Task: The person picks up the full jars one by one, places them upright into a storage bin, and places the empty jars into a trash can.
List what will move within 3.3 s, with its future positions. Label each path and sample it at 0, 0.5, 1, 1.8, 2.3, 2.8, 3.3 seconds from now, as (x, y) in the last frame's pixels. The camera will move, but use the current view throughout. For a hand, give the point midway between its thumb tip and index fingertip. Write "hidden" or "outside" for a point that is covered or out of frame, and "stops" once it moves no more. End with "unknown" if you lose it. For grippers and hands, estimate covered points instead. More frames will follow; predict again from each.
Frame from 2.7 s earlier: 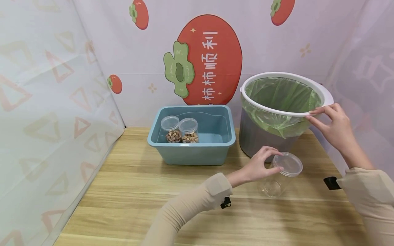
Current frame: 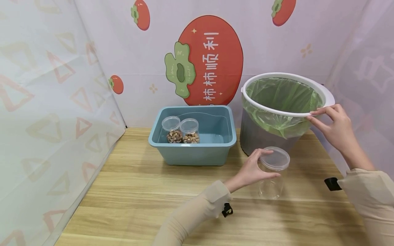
empty clear plastic jar with lid: (273, 173) (266, 163) (256, 149) (235, 109) (236, 85) (244, 69) hidden
left hand: (278, 165) (266, 155) (251, 141) (223, 98) (221, 74) (235, 55) unknown

